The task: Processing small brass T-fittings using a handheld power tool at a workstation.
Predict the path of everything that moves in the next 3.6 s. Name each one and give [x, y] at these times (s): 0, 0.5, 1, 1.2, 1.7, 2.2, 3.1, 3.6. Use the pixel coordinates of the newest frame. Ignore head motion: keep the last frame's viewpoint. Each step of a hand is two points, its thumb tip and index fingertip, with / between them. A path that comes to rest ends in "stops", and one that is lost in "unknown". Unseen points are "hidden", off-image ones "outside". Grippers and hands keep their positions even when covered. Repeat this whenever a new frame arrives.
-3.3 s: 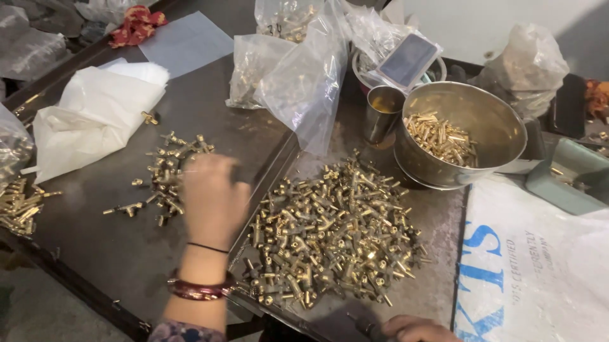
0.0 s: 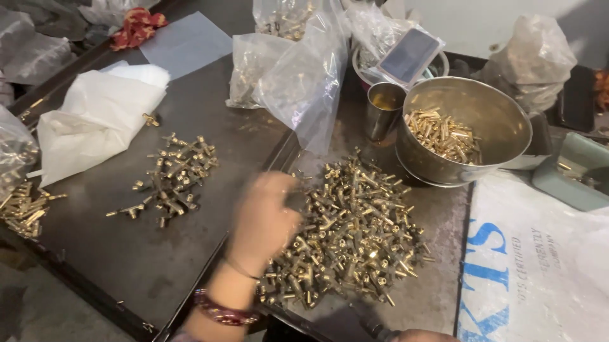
dark grey handheld power tool: hidden hidden hidden [423, 328] [414, 332] [435, 323] [379, 338] [413, 329]
left hand: [286, 207]/[289, 181] [303, 251]/[329, 231] [327, 245]/[327, 234] [350, 257]/[356, 283] [345, 246]/[369, 280] [345, 261]/[364, 260] [328, 264]/[332, 245] [341, 258]/[343, 280]

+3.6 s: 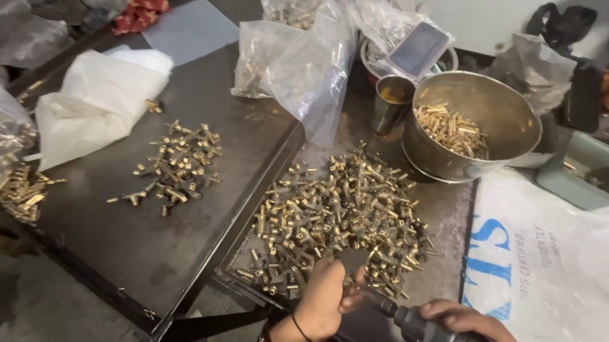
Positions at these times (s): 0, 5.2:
left hand: [354, 253]/[355, 275] [317, 234]/[316, 208]

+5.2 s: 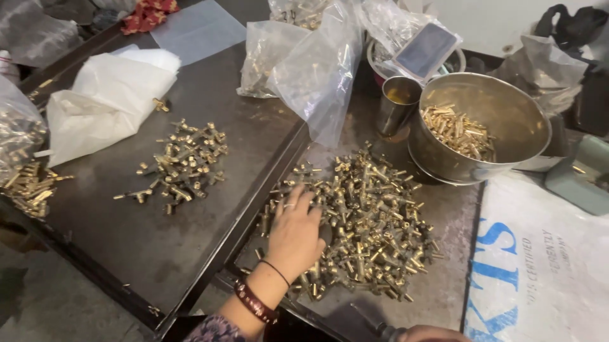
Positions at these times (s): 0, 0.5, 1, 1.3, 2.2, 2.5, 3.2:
dark grey handheld power tool: hidden [428, 331] [428, 332] [438, 331] [441, 323] [426, 330] [434, 326]
left hand: [316, 237]/[315, 210] [356, 247]/[357, 259] [364, 243]/[377, 280] [359, 241]/[380, 275] [363, 261]/[380, 269] [248, 188]/[251, 157] [337, 240]/[342, 234]

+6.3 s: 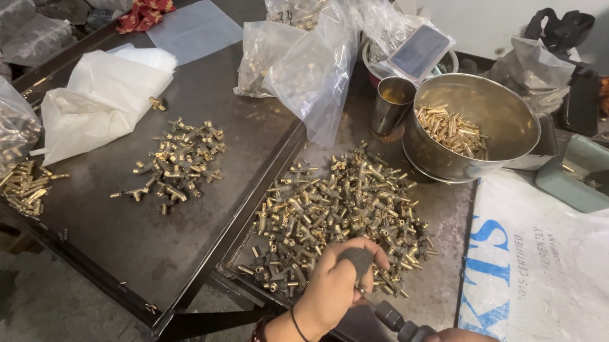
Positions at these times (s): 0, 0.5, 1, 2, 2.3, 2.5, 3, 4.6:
dark grey handheld power tool: hidden hidden [412, 330] [428, 323] [427, 328] [424, 329] [441, 325] [440, 314]
left hand: [360, 260]/[383, 265] [369, 274]/[387, 283] [259, 185]/[256, 167] [369, 256]/[371, 267] [362, 249]/[377, 274] [360, 239]/[380, 274] [355, 244]/[379, 258] [349, 233]/[352, 235]

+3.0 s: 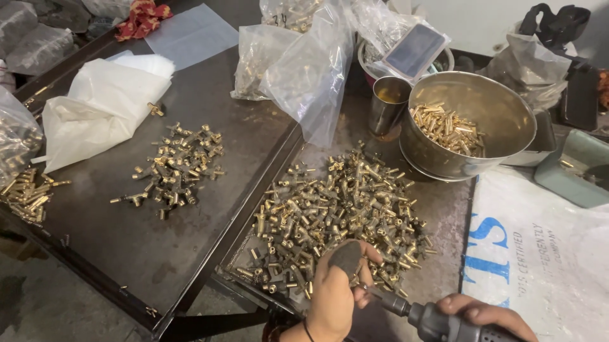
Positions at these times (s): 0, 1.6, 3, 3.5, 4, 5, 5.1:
dark grey handheld power tool: [441, 325] [438, 314] hidden hidden [417, 324] [446, 310] [447, 311]
brass T-fitting: hidden hidden hidden hidden [313, 248] [358, 276] [360, 277]
left hand: [351, 245]/[374, 259] [345, 234]/[348, 237] [375, 271]/[381, 296] [285, 222]/[292, 199] [315, 225]/[325, 215] [346, 243]/[368, 258] [349, 246]/[368, 256]
right hand: [496, 334]/[474, 315] [490, 330]/[465, 304] unknown

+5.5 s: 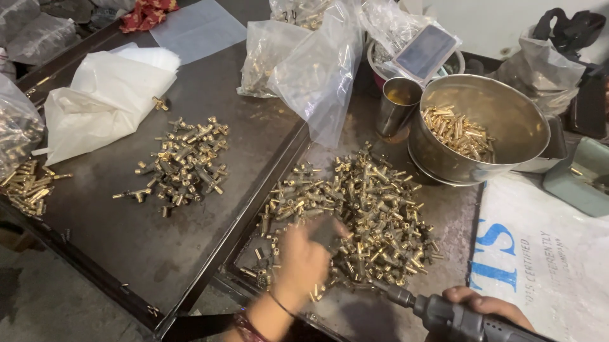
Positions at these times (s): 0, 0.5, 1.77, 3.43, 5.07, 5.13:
dark grey handheld power tool: [449, 318] [420, 331] [423, 328] hidden [385, 335] [388, 334]
left hand: [319, 245]/[343, 236] [295, 225]/[296, 217] [354, 242]/[371, 272] [361, 252]/[378, 264] [312, 212]/[319, 188] [308, 212]/[316, 189]
right hand: [500, 329]/[480, 305] outside/[443, 322] outside/[463, 334] unknown

